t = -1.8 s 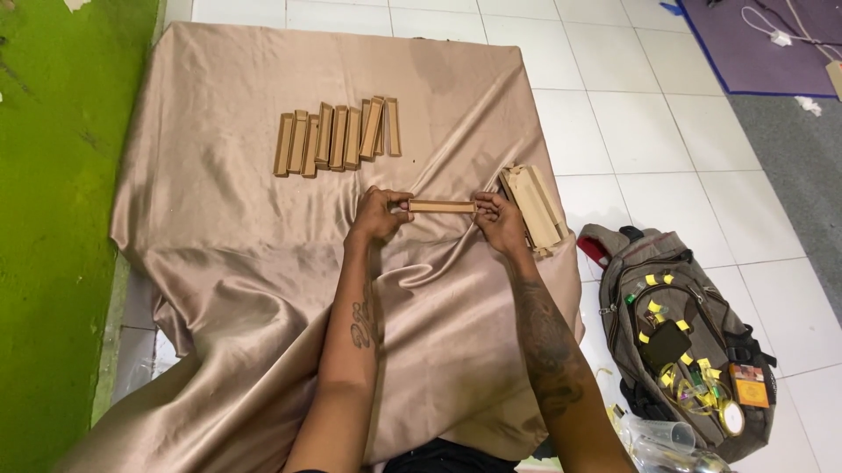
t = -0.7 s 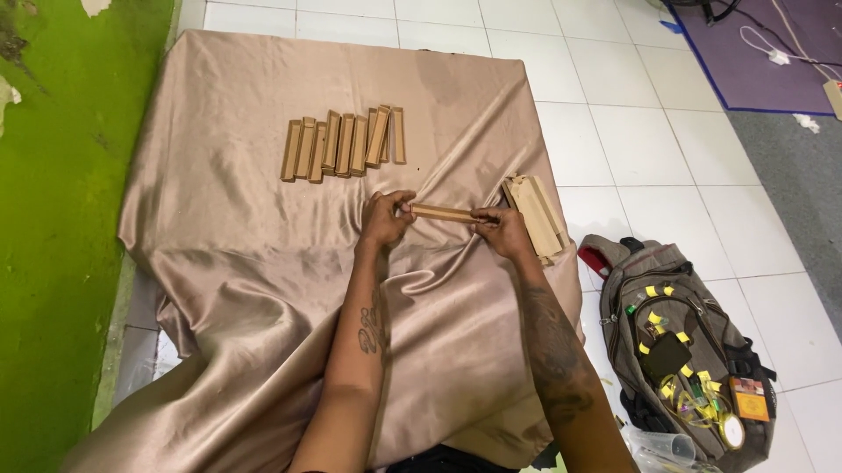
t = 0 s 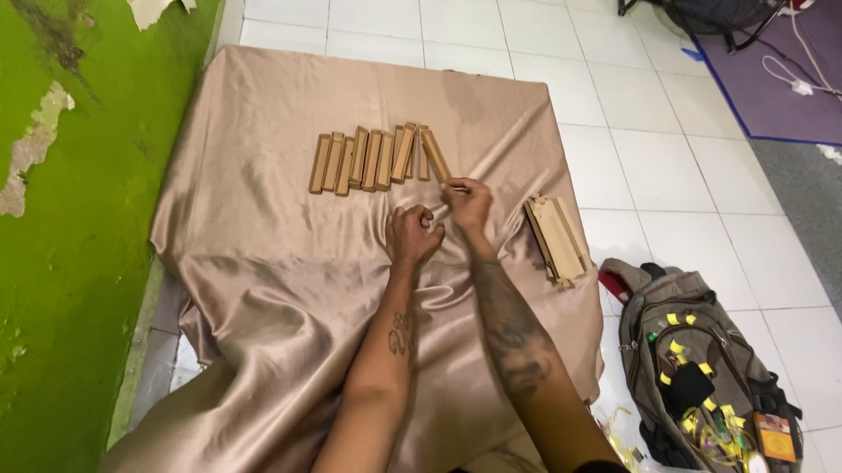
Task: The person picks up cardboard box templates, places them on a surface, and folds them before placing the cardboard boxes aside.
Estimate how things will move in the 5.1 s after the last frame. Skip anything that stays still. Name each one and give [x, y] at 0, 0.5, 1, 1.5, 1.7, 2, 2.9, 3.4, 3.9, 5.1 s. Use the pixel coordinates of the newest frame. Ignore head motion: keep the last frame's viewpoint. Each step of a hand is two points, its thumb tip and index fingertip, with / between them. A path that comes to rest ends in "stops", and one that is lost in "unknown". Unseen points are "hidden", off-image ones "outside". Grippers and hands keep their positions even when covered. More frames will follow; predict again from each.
cardboard box template: [559, 238] [559, 238] [560, 231] [561, 227] [566, 229] [538, 211] [465, 225] [467, 208] [479, 215] [468, 213]
left hand: [438, 228]/[430, 221] [441, 228]/[432, 222] [444, 225]/[435, 219] [446, 225]/[436, 219] [443, 224]/[434, 218] [453, 196]/[442, 199] [444, 198]/[461, 208] [441, 195]/[443, 204] [442, 205]/[440, 214] [425, 180]/[428, 210]
right hand: [437, 187]/[443, 181] [443, 204]/[446, 190] [542, 251]/[556, 239] [543, 263]/[553, 269] [571, 240]/[569, 249] [522, 219]/[522, 217] [487, 207]/[472, 224] [502, 221]/[491, 227] [509, 207]/[504, 207] [509, 214]/[495, 227]

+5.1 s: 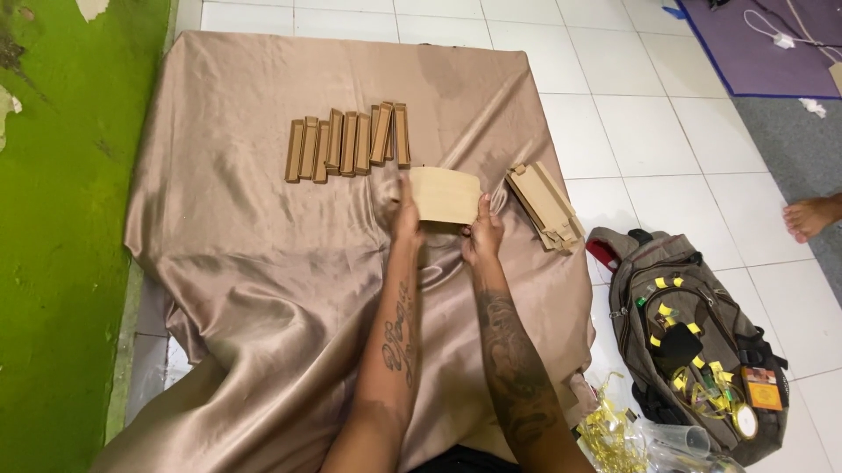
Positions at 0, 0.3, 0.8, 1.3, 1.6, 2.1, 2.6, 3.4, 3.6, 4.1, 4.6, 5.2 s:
left hand: [395, 165]/[404, 195] [379, 182]/[377, 179] [427, 228]/[430, 209] [416, 209]/[420, 202] [415, 208]/[415, 202] [431, 227]/[419, 205] [441, 232]/[419, 206] [443, 239]/[422, 206] [444, 242]/[425, 207] [430, 228]/[424, 204] [437, 227]/[429, 205] [432, 234]/[421, 206]
right hand: [486, 193]/[474, 207] [480, 197]/[500, 195] [453, 220]/[450, 211] [451, 214]/[450, 208] [430, 218]/[430, 218] [436, 235]/[432, 209] [442, 229]/[442, 194] [432, 228]/[433, 205] [438, 228]/[436, 205] [441, 227]/[436, 202] [446, 226]/[436, 204] [437, 227]/[432, 204]

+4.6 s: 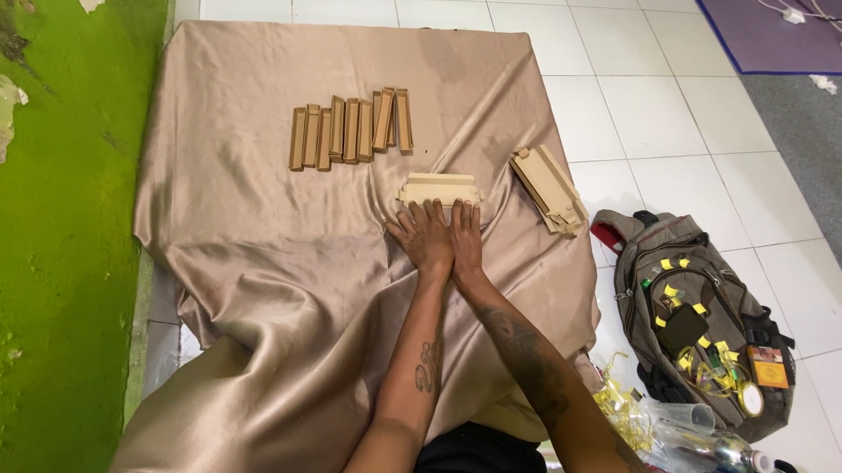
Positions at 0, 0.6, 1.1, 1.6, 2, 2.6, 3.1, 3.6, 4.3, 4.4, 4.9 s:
cardboard box template: [441, 191] [439, 191] [444, 204] [438, 207] [436, 201] [442, 201] [440, 201] [440, 202] [457, 202] [463, 200] [447, 216]
left hand: [440, 226]/[431, 204] [436, 234]/[423, 206] [426, 231]/[414, 205] [422, 216]/[418, 216] [425, 224]/[418, 211] [446, 237]/[438, 210] [457, 235]/[443, 209] [441, 231]/[429, 210] [449, 236]/[445, 218] [451, 234]/[446, 217] [421, 221]/[432, 213]
right hand: [449, 225]/[439, 203] [440, 226]/[434, 203] [439, 231]/[437, 220] [448, 220]/[448, 222] [441, 210]/[444, 210] [451, 227]/[450, 208] [450, 232]/[446, 211] [447, 229]/[452, 208] [453, 218]/[453, 218] [457, 214]/[456, 216] [464, 247]/[458, 219]

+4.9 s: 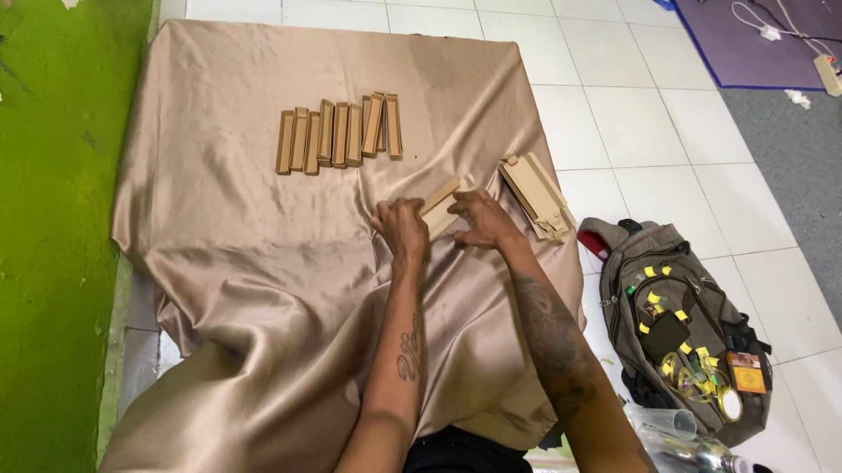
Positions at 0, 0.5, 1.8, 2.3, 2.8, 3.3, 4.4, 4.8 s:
left hand: [412, 214]/[423, 206] [408, 207]/[415, 197] [430, 232]/[413, 206] [425, 227]/[423, 208] [437, 233]/[422, 211] [432, 232]/[408, 214] [409, 224]/[411, 218] [412, 214]/[409, 206]
right hand: [454, 239]/[450, 212] [442, 227]/[441, 217] [456, 223]/[451, 212] [443, 213]/[442, 215] [439, 234]/[436, 209] [444, 223]/[435, 205] [446, 222]/[445, 220] [443, 212]/[443, 217]

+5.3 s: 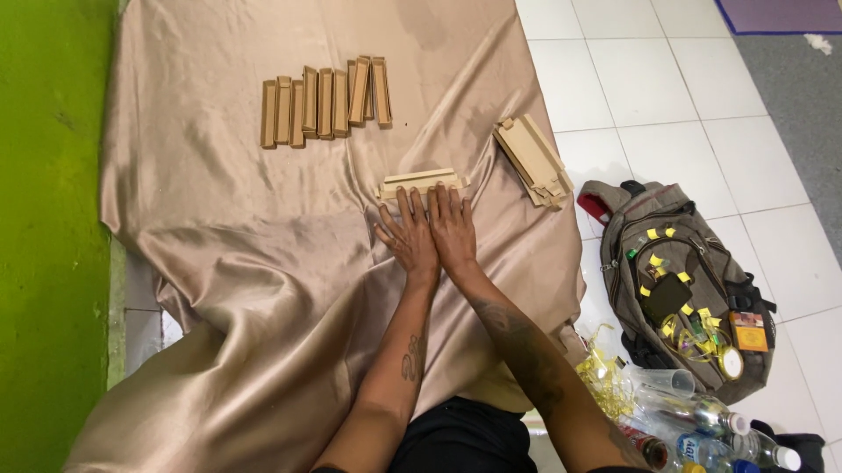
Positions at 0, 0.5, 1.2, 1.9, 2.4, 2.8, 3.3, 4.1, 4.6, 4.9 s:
left hand: [417, 214]/[412, 190] [409, 213]/[401, 192] [431, 215]/[410, 196] [423, 186]/[421, 188] [415, 194]/[408, 192] [419, 188]/[401, 185] [416, 186]/[384, 169] [415, 184]/[374, 147] [424, 192]/[412, 183] [434, 196]/[428, 184]
right hand: [437, 211]/[430, 190] [439, 210]/[425, 188] [429, 213]/[422, 182] [436, 194]/[427, 189] [435, 194]/[426, 188] [433, 194]/[425, 187] [428, 196]/[422, 190] [432, 188]/[424, 188] [440, 179]/[451, 168] [432, 180]/[432, 168]

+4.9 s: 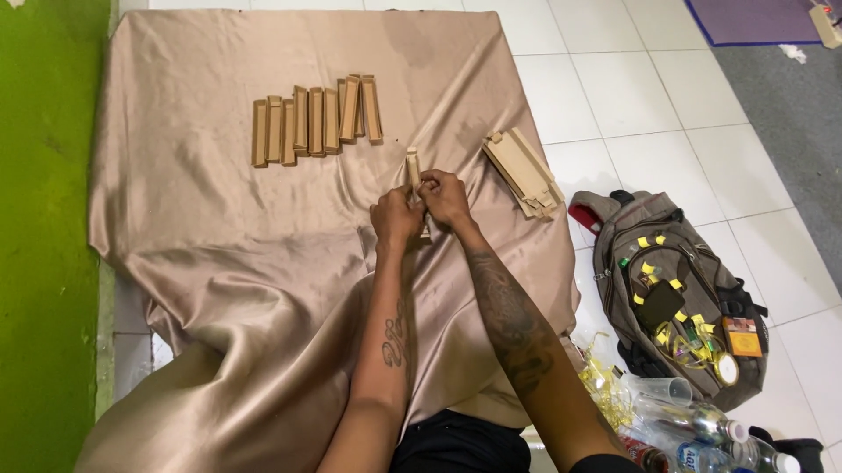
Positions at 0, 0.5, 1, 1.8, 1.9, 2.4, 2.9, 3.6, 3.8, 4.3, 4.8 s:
cardboard box template: [417, 189] [417, 190] [416, 196] [416, 181] [415, 176] [416, 172] [414, 171] [408, 172] [408, 188] [416, 185] [414, 177]
left hand: [421, 203]/[414, 191] [415, 200]/[407, 188] [418, 207]/[417, 191] [417, 205]/[423, 196] [415, 213]/[421, 198] [423, 211]/[422, 206] [419, 205]/[417, 186] [422, 204]/[412, 194] [413, 193]/[391, 182] [391, 199]/[387, 179] [401, 209]/[401, 213]
right hand: [419, 188]/[418, 175] [419, 191]/[422, 186] [419, 196]/[410, 189] [435, 219]/[423, 199] [432, 213]/[426, 200] [432, 210]/[433, 205] [428, 207]/[428, 189] [429, 205]/[426, 194] [436, 197]/[428, 187] [450, 177]/[436, 169] [413, 214]/[403, 203]

